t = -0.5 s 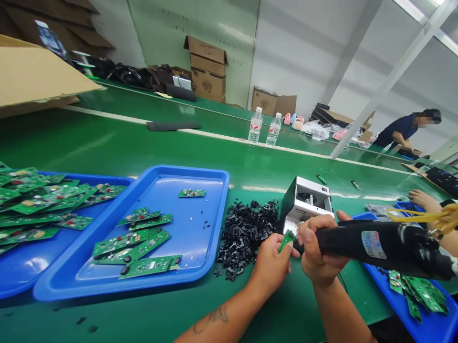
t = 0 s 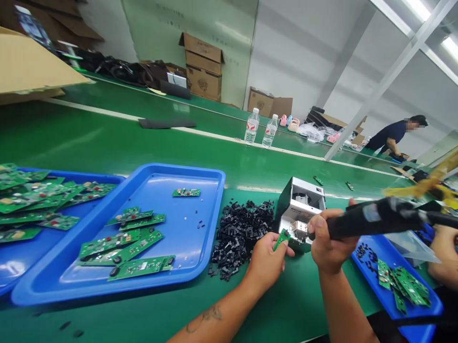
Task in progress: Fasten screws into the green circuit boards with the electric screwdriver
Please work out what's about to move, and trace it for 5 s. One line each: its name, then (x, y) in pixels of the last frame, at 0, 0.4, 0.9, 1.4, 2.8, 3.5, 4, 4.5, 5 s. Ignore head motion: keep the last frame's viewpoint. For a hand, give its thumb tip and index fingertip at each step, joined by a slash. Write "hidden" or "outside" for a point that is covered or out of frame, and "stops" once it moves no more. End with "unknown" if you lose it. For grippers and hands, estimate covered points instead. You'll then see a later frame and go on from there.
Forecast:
black electric screwdriver: (365, 219) (377, 218) (355, 216) (340, 214) (356, 187) stops
small green circuit board: (281, 239) (280, 239) (279, 240) (279, 241) (298, 177) stops
small green circuit board: (186, 192) (186, 192) (186, 192) (186, 192) hidden (233, 202) (280, 257) (283, 264) (285, 268)
small black plastic part: hidden hidden hidden hidden hidden (264, 255) (289, 253) hidden hidden
left hand: (288, 239)/(286, 244) (289, 240)/(286, 244) (289, 239)/(285, 243) (289, 239)/(285, 244) (204, 187)/(202, 181) (238, 197)/(240, 201) (279, 254)/(283, 246) (282, 265)/(287, 241) (282, 268)/(289, 268)
right hand: (319, 216)/(350, 201) (324, 217)/(359, 199) (308, 212)/(342, 193) (294, 217)/(313, 202) (264, 237)/(262, 239) (268, 251)/(262, 251) (292, 259)/(292, 244) (291, 260)/(285, 248) (292, 264)/(283, 256)

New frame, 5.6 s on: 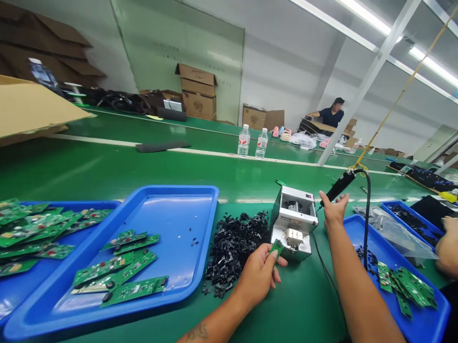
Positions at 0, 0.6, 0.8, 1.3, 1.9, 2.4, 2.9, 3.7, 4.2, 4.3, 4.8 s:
black electric screwdriver: (339, 187) (357, 201) (357, 219) (340, 221) (342, 226) (338, 237) (341, 224) (332, 217) (313, 221) (313, 218) (356, 222)
small green circuit board: (276, 249) (272, 247) (270, 249) (268, 250) (266, 247) (265, 247) (265, 248) (264, 248) (261, 250) (262, 251) (253, 229)
left hand: (282, 248)/(280, 257) (280, 248)/(280, 258) (280, 249)/(280, 258) (280, 248)/(281, 257) (281, 246)/(282, 256) (281, 246)/(283, 260) (280, 247)/(283, 257) (280, 247)/(283, 260) (280, 248)/(282, 260) (280, 249)/(282, 259) (252, 228)/(250, 239)
right hand: (323, 190)/(341, 190) (331, 209)/(349, 192) (313, 218)/(347, 200) (303, 224)/(331, 206) (299, 225)/(336, 205) (289, 232)/(311, 218) (303, 224)/(335, 209) (292, 220)/(318, 202) (276, 226)/(296, 209) (277, 224)/(297, 207) (327, 235)/(355, 223)

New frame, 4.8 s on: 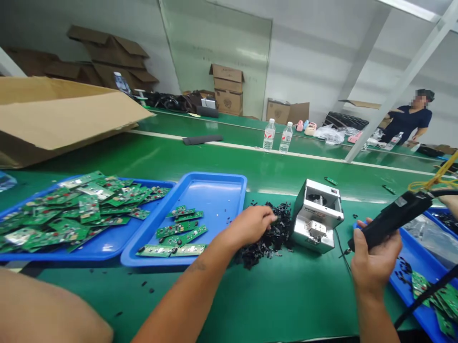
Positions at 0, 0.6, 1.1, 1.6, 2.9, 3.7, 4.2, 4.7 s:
black electric screwdriver: (390, 219) (369, 184) (369, 184) (369, 184) (369, 184) (369, 184) (406, 195) (379, 204)
small green circuit board: (284, 211) (276, 184) stops
small green circuit board: hidden hidden hidden (266, 213) (301, 255) (295, 235) stops
small black plastic part: hidden hidden (289, 265) (297, 273) hidden hidden hidden hidden
left hand: (278, 214)/(276, 223) (221, 200)/(224, 192) (197, 237)/(199, 231) (275, 213)/(266, 209) (299, 260)/(307, 263) (305, 236)/(300, 242) stops
right hand: (353, 230)/(387, 222) (280, 257)/(281, 257) (288, 269)/(285, 260) (298, 277)/(296, 273) (310, 251)/(306, 247) (343, 182)/(366, 181) (383, 197)/(387, 197) (344, 210)/(381, 191)

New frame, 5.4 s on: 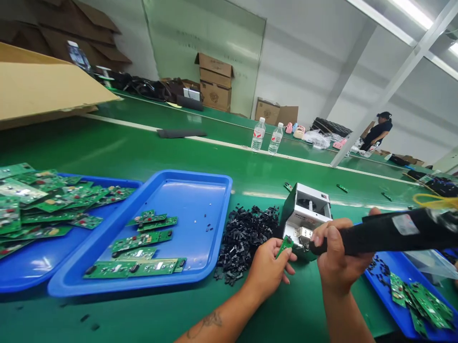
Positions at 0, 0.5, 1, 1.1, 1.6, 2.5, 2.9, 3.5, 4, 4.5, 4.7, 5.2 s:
black electric screwdriver: (383, 233) (365, 235) (357, 249) (358, 245) (360, 220) (343, 226) (361, 233) (378, 239) (362, 192) stops
small green circuit board: (286, 246) (285, 247) (286, 246) (285, 246) (284, 246) (283, 247) (283, 254) (258, 214) (239, 183) stops
small green circuit board: hidden hidden hidden hidden hidden hidden hidden (195, 238) (195, 238) (198, 225) (215, 221) (282, 255)
left hand: (293, 249)/(290, 251) (296, 246)/(291, 252) (297, 243)/(291, 251) (296, 244)/(290, 251) (295, 245)/(290, 251) (296, 244)/(291, 250) (297, 249)/(290, 252) (279, 227)/(276, 222) (216, 208)/(213, 201) (200, 235)/(195, 230) (226, 224)/(219, 216) (293, 259)/(279, 253)
right hand: (331, 228)/(372, 212) (321, 228)/(357, 211) (303, 236)/(335, 218) (307, 235)/(344, 215) (321, 223)/(353, 205) (297, 224)/(326, 203) unknown

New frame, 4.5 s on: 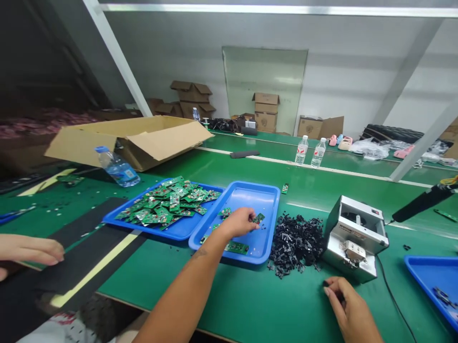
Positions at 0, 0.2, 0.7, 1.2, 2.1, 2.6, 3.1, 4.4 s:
black electric screwdriver: (421, 203) (421, 203) (421, 203) (421, 203) (421, 203) (421, 203) (421, 203) (451, 232)
small green circuit board: (257, 219) (270, 217) (325, 259) (328, 268) (323, 262) (327, 273) (326, 273) (330, 254)
left hand: (258, 228)/(255, 223) (277, 220)/(271, 215) (336, 263)/(322, 256) (337, 279)/(330, 268) (328, 254)/(332, 271) (328, 280)/(333, 262) (326, 279)/(331, 283) (342, 256)/(335, 262)
right hand: (326, 289)/(328, 297) (328, 289)/(322, 277) (336, 272)/(332, 265) (336, 276)/(330, 264) (345, 276)/(342, 269) (338, 273)/(333, 265) (336, 274)/(328, 270) (393, 233)/(432, 217)

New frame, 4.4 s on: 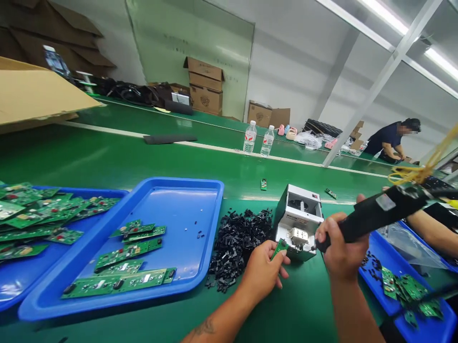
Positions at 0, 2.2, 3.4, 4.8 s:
black electric screwdriver: (372, 213) (349, 224) hidden (347, 195)
small green circuit board: (280, 249) (283, 246) (281, 247) (260, 200)
right hand: (332, 220)/(357, 200) (310, 223)/(333, 207) unknown

